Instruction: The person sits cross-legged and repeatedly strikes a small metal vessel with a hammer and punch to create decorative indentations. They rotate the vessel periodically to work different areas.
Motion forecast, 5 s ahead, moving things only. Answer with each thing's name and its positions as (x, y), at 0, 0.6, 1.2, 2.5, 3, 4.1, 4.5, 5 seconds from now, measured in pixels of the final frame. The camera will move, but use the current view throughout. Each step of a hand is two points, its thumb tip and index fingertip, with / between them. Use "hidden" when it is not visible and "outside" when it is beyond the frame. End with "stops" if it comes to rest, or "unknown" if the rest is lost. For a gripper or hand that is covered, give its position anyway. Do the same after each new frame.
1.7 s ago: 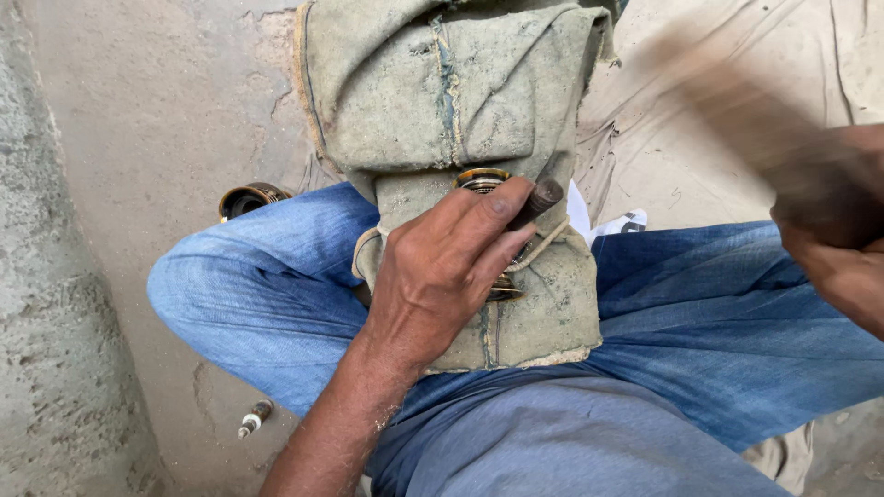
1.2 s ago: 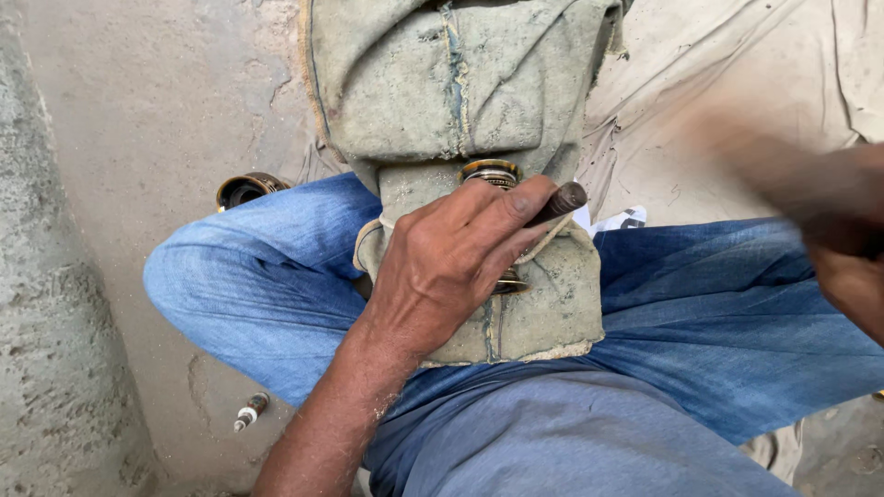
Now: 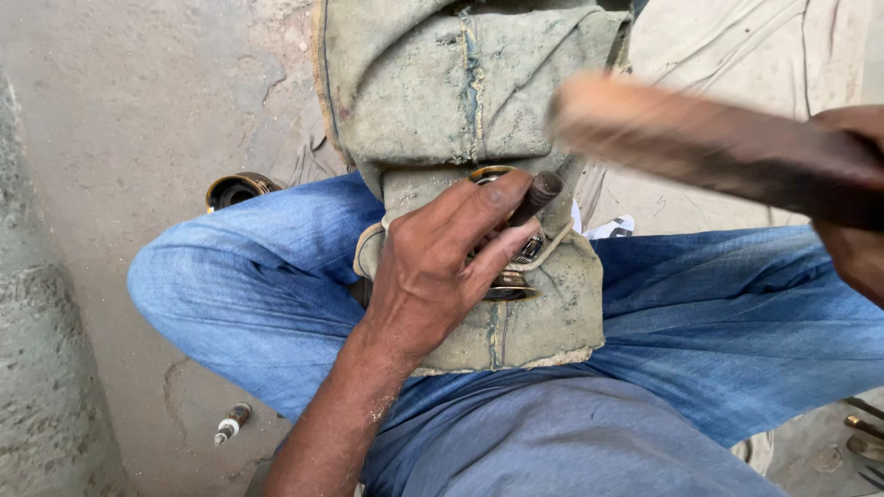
wooden mallet stick: (732, 149) (736, 175) (854, 12) (719, 83) (541, 187) (795, 125) (623, 122) (693, 170)
dark metal punch: (532, 202) (539, 217) (504, 191) (434, 226) (519, 336) (496, 201) (509, 194) (514, 204)
small engraved black and brass vase: (511, 237) (511, 237) (511, 237) (511, 237) (491, 221) (505, 232) stops
left hand: (531, 233)/(526, 177) (534, 242)/(530, 188) (517, 228)/(495, 167) (479, 256)/(455, 213) (489, 316)/(513, 274) (510, 233)/(492, 176) (516, 230)/(500, 178) (519, 230)/(505, 174)
right hand: (808, 186)/(815, 171) (822, 204)/(826, 186) (815, 133)/(823, 112) (724, 197)/(722, 146) (558, 275)/(529, 235) (712, 245)/(728, 236) (735, 186)/(711, 124) (781, 183)/(773, 138)

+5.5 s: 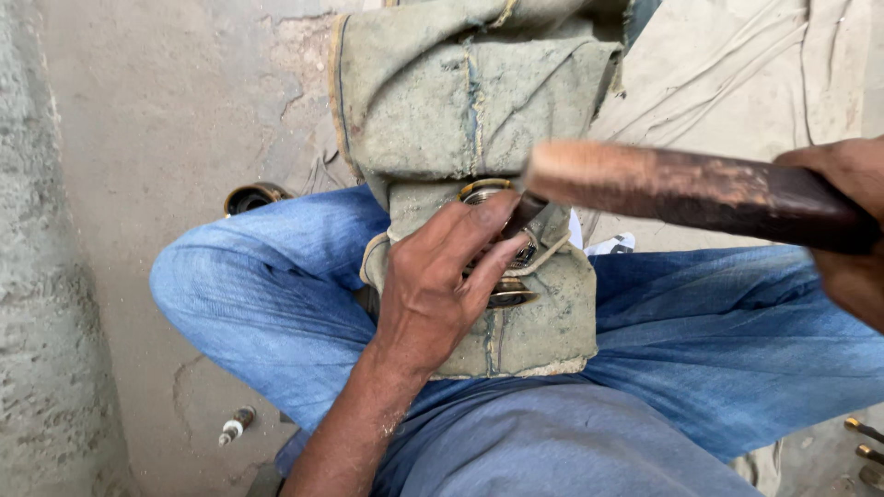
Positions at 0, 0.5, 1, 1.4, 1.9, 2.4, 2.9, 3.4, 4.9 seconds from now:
wooden mallet stick: (704, 193) (757, 162) (690, 207) (771, 176) (719, 198) (796, 183) (732, 208) (738, 212) (798, 257)
dark metal punch: (521, 215) (535, 212) (531, 215) (540, 212) (548, 221) (559, 211) (566, 215) (571, 217) (589, 226)
left hand: (519, 246)/(512, 191) (536, 241)/(527, 191) (531, 240)/(526, 190) (535, 241)/(532, 191) (537, 249)/(544, 197) (549, 241)/(555, 194) (549, 244)/(564, 195) (550, 248)/(565, 197) (562, 253)/(580, 213)
right hand: (784, 212)/(786, 201) (779, 217)/(790, 198) (767, 233)/(778, 209) (764, 233)/(750, 202) (749, 230)/(743, 192) (704, 296)/(730, 263) (696, 303)/(729, 285) (708, 309)/(742, 295) (700, 343)/(729, 299)

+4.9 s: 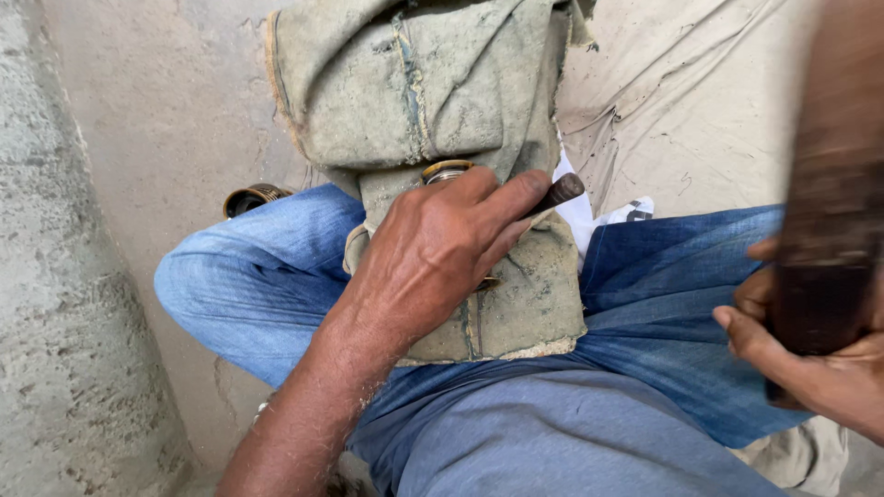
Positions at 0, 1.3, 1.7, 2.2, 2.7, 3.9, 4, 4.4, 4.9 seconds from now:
wooden mallet stick: (833, 207) (526, 163) (533, 170) (793, 147) outside (762, 104) outside (732, 149) (738, 143)
dark metal punch: (551, 197) (426, 287) (465, 301) (447, 172) (461, 178) (480, 180) (475, 178) (478, 190) (487, 194)
left hand: (525, 229)/(539, 184) (433, 299)/(426, 271) (432, 308)/(451, 270) (463, 215)/(441, 159) (466, 220)/(448, 158) (478, 222)/(466, 160) (478, 219)/(463, 157) (480, 222)/(467, 160) (481, 229)/(472, 170)
right hand: (716, 314)/(749, 263) (571, 275)/(531, 206) (557, 251)/(517, 192) (681, 199)/(705, 138) (844, 138)/(837, 107) (827, 166)/(834, 117) (815, 163)/(823, 117) (804, 173)/(811, 157) (786, 199)/(811, 197)

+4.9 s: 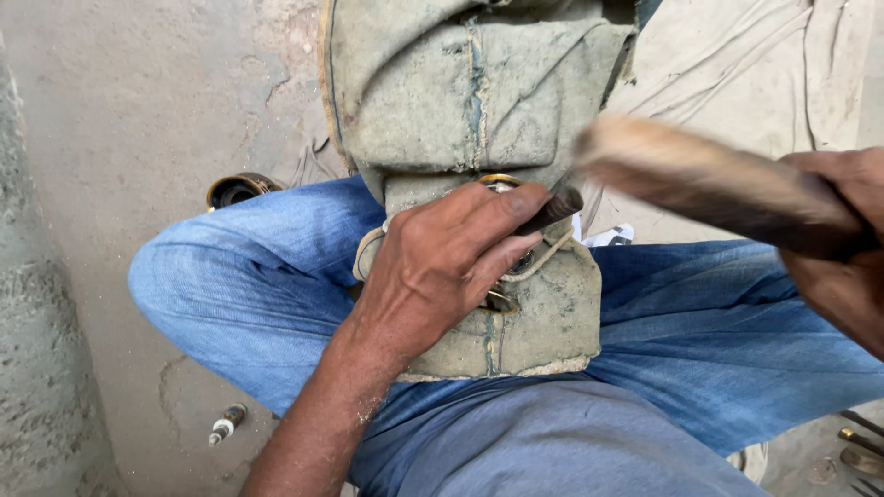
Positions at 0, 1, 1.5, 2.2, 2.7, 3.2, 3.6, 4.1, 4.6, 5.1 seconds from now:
wooden mallet stick: (725, 186) (799, 171) (751, 196) (805, 223) (781, 225) (679, 273) (676, 284) (725, 280) (735, 294) (690, 311)
dark metal punch: (550, 213) (560, 208) (566, 216) (564, 230) (580, 226) (585, 238) (584, 246) (590, 242) (605, 256) (609, 263)
left hand: (535, 246)/(541, 188) (543, 242)/(555, 182) (547, 248)/(565, 195) (556, 259)/(560, 214) (561, 255)/(577, 206) (561, 260)/(584, 222) (554, 263)/(586, 226) (562, 263)/(571, 231) (557, 259)/(602, 241) (558, 261)/(601, 245)
right hand: (763, 239)/(782, 239) (724, 278)/(745, 266) (725, 291)/(751, 263) (701, 315)/(721, 308) (699, 330)/(720, 290) (684, 339)/(720, 312) (686, 352)/(713, 329) (689, 373)/(715, 330) (680, 369)/(712, 330) (684, 371)/(724, 340)

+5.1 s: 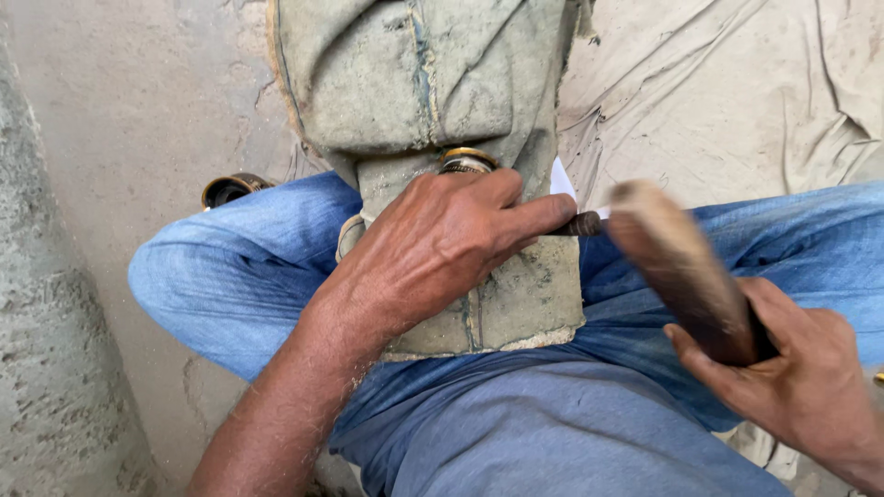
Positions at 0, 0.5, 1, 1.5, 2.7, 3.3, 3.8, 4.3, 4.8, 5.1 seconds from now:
wooden mallet stick: (687, 276) (821, 293) (594, 152) (525, 183) (718, 18) (673, 53) outside outside (705, 74) (753, 30)
dark metal punch: (573, 225) (574, 230) (397, 243) (497, 289) (418, 170) (432, 173) (438, 174) (419, 188) (471, 161) (461, 161)
left hand: (522, 228)/(564, 207) (526, 232)/(567, 210) (414, 266)/(400, 226) (461, 293)/(468, 254) (448, 209)/(427, 154) (455, 206)/(422, 145) (460, 205)/(427, 151) (453, 207)/(417, 154) (476, 198)/(455, 140) (475, 194)/(446, 140)
right hand: (683, 339)/(724, 303) (685, 339)/(709, 326) (599, 252)/(592, 209) (536, 249)/(503, 204) (648, 150)/(689, 55) (768, 93)/(727, 24) (790, 100)/(750, 36) (792, 109)/(817, 39) (823, 130)/(786, 98) (798, 128)/(788, 57)

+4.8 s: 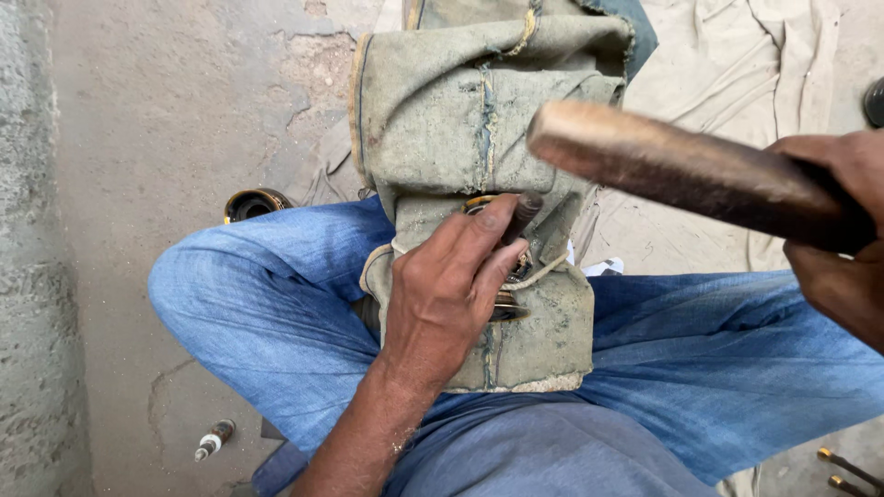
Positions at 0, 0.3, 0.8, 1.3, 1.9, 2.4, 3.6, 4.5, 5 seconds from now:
wooden mallet stick: (704, 173) (746, 146) (690, 206) (696, 189) (706, 219) (771, 185) (660, 267) (700, 251) (553, 253)
dark metal punch: (519, 218) (513, 217) (524, 228) (534, 236) (539, 223) (547, 228) (557, 239) (574, 244) (446, 260)
left hand: (518, 251)/(510, 199) (520, 247)/(506, 199) (523, 255)/(519, 203) (532, 262)/(532, 211) (534, 253)/(534, 201) (535, 255)/(542, 206) (546, 262)/(558, 215) (546, 268)/(567, 226) (450, 288)/(440, 240)
right hand: (796, 233)/(768, 202) (778, 228)/(773, 172) (825, 185)/(783, 188) (769, 247)/(781, 193) (724, 283)/(743, 265) (723, 290)/(741, 249) (689, 327)/(712, 282) (667, 322)/(705, 286) (542, 319)/(525, 263)

